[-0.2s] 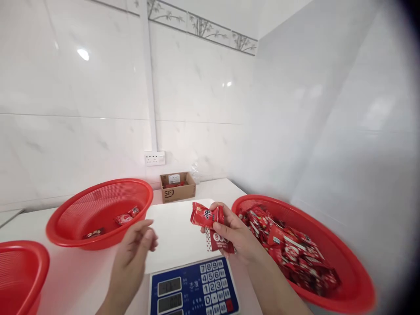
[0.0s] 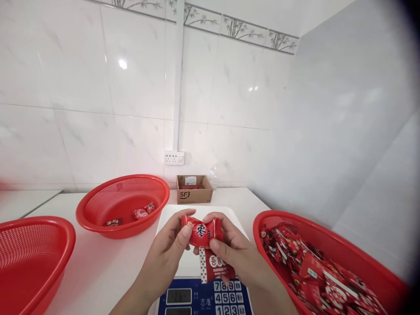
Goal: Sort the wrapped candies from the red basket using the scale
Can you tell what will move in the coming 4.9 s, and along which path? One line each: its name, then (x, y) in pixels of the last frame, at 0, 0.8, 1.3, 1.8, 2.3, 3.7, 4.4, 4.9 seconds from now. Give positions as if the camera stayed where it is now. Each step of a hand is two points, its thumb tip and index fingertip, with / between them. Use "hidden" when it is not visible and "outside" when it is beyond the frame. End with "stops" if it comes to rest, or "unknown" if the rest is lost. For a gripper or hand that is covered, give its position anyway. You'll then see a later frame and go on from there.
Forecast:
bright red date candy packet: (203, 231) (197, 224) (212, 255) (202, 250) (200, 243) (204, 242) (216, 229) (207, 227)
dark red candy with dotted ends: (217, 265) (222, 234) (214, 236) (205, 227) (201, 223) (198, 220) (195, 219) (186, 226)
left hand: (191, 223)/(197, 219) (192, 220)/(196, 210) (206, 233)/(210, 246) (190, 222)/(188, 242) (186, 217)/(187, 235) (190, 217)/(189, 240) (192, 220)/(186, 234) (201, 250)/(206, 231)
right hand: (211, 236)/(204, 223) (225, 213)/(219, 198) (216, 218)/(213, 200) (218, 229)/(213, 215) (216, 233)/(216, 206) (208, 233)/(206, 212) (218, 216)/(213, 213) (214, 221)/(207, 210)

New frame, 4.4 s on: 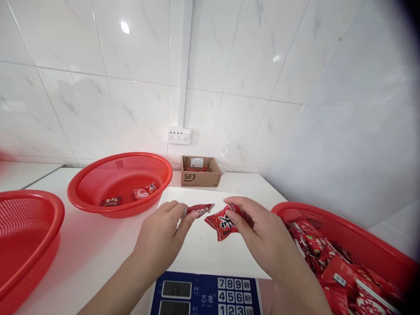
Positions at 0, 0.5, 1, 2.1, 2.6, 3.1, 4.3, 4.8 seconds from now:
bright red date candy packet: (224, 222) (214, 218) (213, 212) stops
dark red candy with dotted ends: (199, 210) (187, 215) (197, 236) (197, 240) (197, 240) (197, 240) hidden hidden
dark red candy with dotted ends: hidden hidden hidden hidden hidden (235, 238) (208, 237) (210, 238)
dark red packet with brown picture: hidden hidden hidden hidden (304, 224) (251, 217) (224, 235) (224, 235)
left hand: (196, 212)/(186, 227) (205, 246)/(211, 222) (207, 249)/(206, 238) (201, 247)/(208, 230) (202, 251)/(209, 232) (202, 256)/(209, 237) (199, 238)/(205, 229) (201, 244)/(208, 231)
right hand: (232, 210)/(224, 205) (225, 215)/(215, 199) (224, 234)/(217, 209) (278, 257)/(277, 251) (298, 236)/(295, 235) (236, 222)/(239, 226) (255, 234)/(245, 216) (277, 268)/(270, 236)

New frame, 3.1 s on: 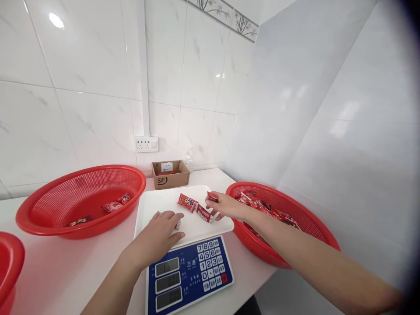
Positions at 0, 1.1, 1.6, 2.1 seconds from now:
dark red candy with dotted ends: (204, 214) (185, 220) stops
dark red packet with brown picture: (213, 197) (197, 217) stops
left hand: (183, 231)/(186, 219) (179, 221)/(183, 215) (181, 226)/(185, 216) (181, 227)/(185, 218)
right hand: (203, 202)/(206, 205) (216, 207)/(209, 198) (235, 229)/(229, 210) (232, 209)/(234, 208)

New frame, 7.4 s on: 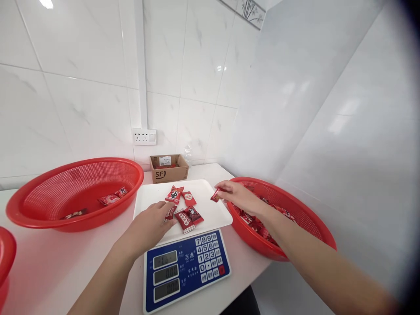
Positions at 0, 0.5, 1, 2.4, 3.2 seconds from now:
dark red candy with dotted ends: (185, 221) (185, 221) (186, 223) (195, 208) (195, 208)
dark red packet with brown picture: (194, 215) (194, 215) hidden (225, 210) (238, 257)
small red candy with gold emblem: (216, 195) (178, 206) stops
left hand: (174, 217)/(178, 208) (174, 219)/(178, 205) (184, 224)/(187, 213) (171, 217)/(176, 207) (177, 210)/(176, 196)
right hand: (218, 192)/(214, 189) (217, 210)/(213, 204) (196, 220)/(184, 214) (231, 209)/(220, 202) (233, 254)/(229, 248)

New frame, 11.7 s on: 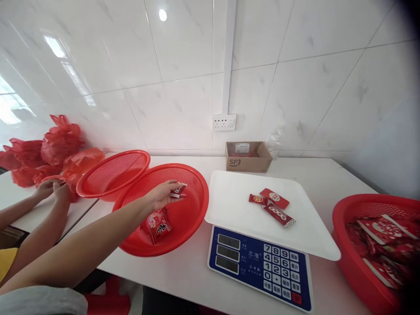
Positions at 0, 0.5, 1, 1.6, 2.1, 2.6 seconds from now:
dark red candy with dotted ends: (279, 214) (279, 214) (279, 214) (278, 209) (268, 200) (276, 189)
flat red packet with round white logo: (274, 198) (274, 198) (274, 198) (279, 197) (272, 199) (266, 202)
small red candy with gold emblem: (258, 199) (258, 199) (258, 199) (254, 194) (250, 190) (253, 206)
left hand: (183, 184)/(182, 183) (192, 188)/(191, 190) (207, 175)/(199, 165) (263, 203)/(271, 201) (260, 198)/(255, 191) (272, 191)/(264, 193)

